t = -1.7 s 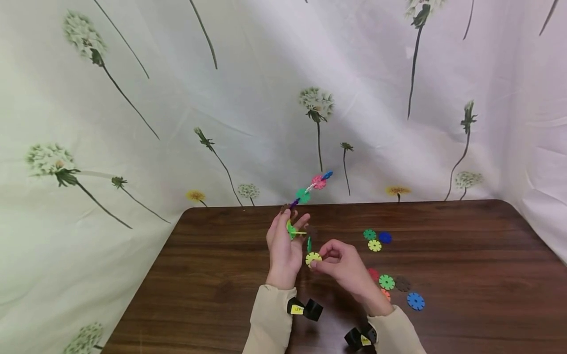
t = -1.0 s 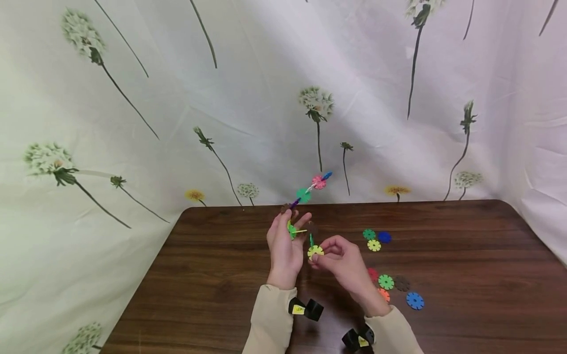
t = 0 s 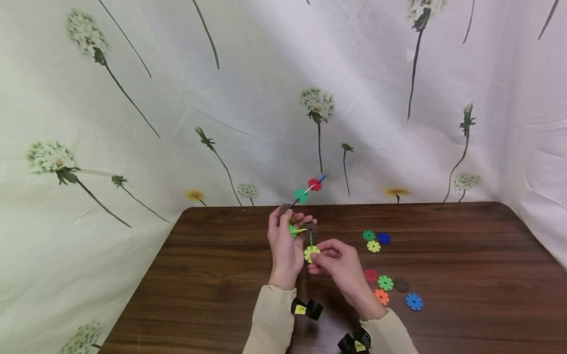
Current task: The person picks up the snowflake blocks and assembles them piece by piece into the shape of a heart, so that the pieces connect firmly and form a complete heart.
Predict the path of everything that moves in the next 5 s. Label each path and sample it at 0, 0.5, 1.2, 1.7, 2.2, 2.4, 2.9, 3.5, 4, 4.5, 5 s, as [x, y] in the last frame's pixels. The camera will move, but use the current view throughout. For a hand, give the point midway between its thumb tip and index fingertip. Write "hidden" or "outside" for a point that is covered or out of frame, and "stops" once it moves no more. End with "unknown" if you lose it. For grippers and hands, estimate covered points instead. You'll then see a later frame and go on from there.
light green snowflake block: [385, 283] [385, 283] [385, 283] [385, 283] [385, 283] [385, 283] [385, 283] [385, 283] [387, 282] [376, 255] [347, 253]
right hand: [302, 252] [303, 252] [300, 252] [298, 254] [298, 254] [300, 254] [351, 245] [372, 283] [375, 284] [364, 251] [335, 252]

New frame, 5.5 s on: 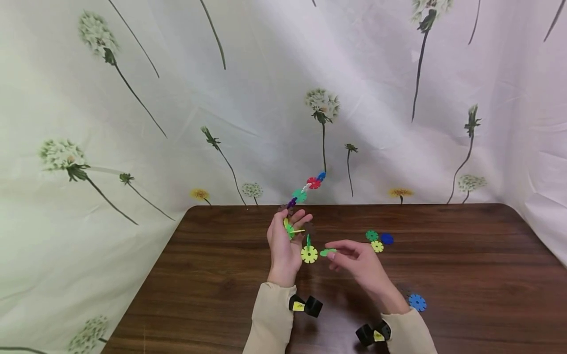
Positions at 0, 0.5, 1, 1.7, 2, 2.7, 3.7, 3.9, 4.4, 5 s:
light green snowflake block: [329, 253] [324, 252] [321, 254] stops
right hand: [316, 249] [313, 249] [311, 250] [306, 250] [305, 252] [306, 250] [314, 247] [341, 239] [392, 251] [392, 285]

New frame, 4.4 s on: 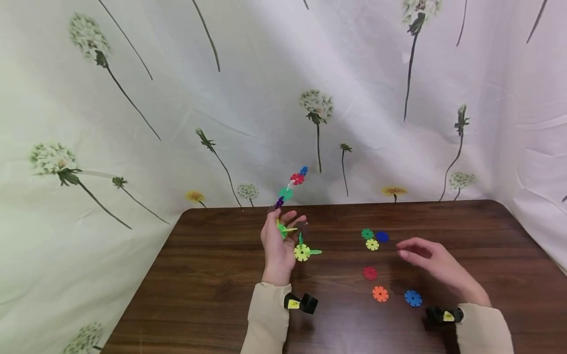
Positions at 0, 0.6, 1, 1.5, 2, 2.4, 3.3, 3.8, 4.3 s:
brown snowflake block: [398, 286] [398, 286] [398, 286] [398, 287] [399, 281] [398, 272] [360, 235] [335, 246] [330, 248]
right hand: [388, 249] [388, 283] [387, 287] [389, 288] [389, 282] [391, 269] [349, 235] [323, 244] [319, 248]

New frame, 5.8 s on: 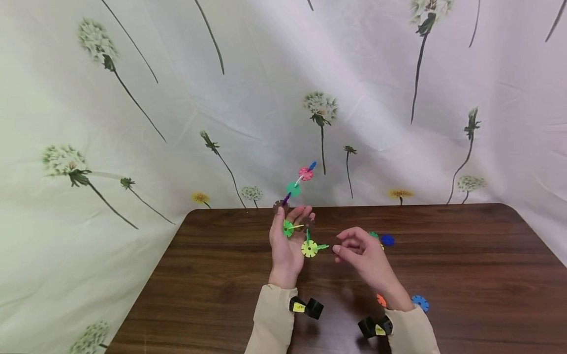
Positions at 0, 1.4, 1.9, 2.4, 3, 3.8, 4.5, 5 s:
multicolored snowflake block chain: [283, 204] [270, 209] [275, 209] [272, 210] [271, 212] [271, 212] [273, 210] [277, 211]
brown snowflake block: [335, 246] [324, 244] stops
left hand: [278, 207] [264, 213] [268, 212] [265, 213] [261, 213] [261, 213] [264, 212] [269, 213]
right hand: [325, 243] [312, 244] [314, 248] [313, 245] [314, 244] [316, 241] [313, 243] [314, 246]

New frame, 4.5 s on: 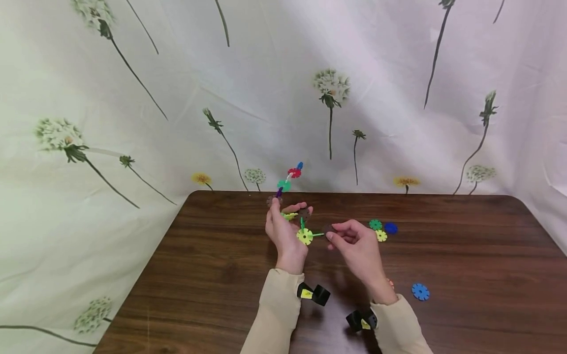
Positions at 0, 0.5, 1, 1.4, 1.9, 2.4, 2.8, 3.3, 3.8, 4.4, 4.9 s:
right hand: [318, 231] [319, 234] [319, 233] [316, 233] [319, 232] [318, 230] [316, 232] [317, 233] [323, 226] [376, 245] [363, 266]

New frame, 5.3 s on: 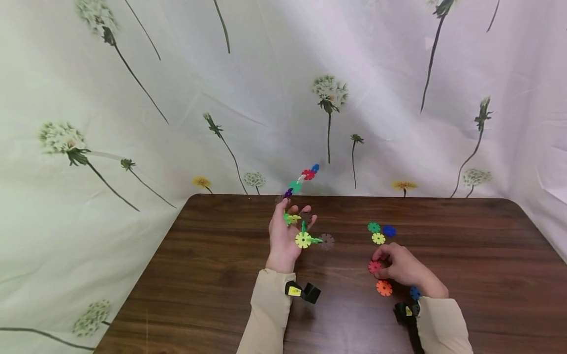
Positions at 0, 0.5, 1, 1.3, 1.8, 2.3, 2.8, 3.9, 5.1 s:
multicolored snowflake block chain: [287, 197] [293, 196] [307, 214] [311, 225] [314, 231] stops
yellow snowflake block: [303, 240] [306, 242] [311, 258] [312, 264] [314, 270] [313, 269] [312, 268] stops
light green snowflake block: [316, 240] [318, 245] [322, 262] [322, 270] [324, 275] [324, 274] [322, 273] stops
brown snowflake block: [327, 241] [329, 247] [329, 269] [328, 277] [332, 282] [331, 279] [329, 280] stops
red snowflake block: [375, 266] [376, 263] [357, 256] [354, 262] [347, 268] [346, 270] [344, 272] [340, 273] [336, 272]
left hand: [276, 199] [284, 199] [297, 215] [302, 226] [302, 236] [298, 232] [304, 274] [318, 284] [316, 284]
right hand: [362, 269] [363, 262] [344, 259] [341, 264] [336, 270] [336, 270] [334, 272] [331, 275] [325, 275]

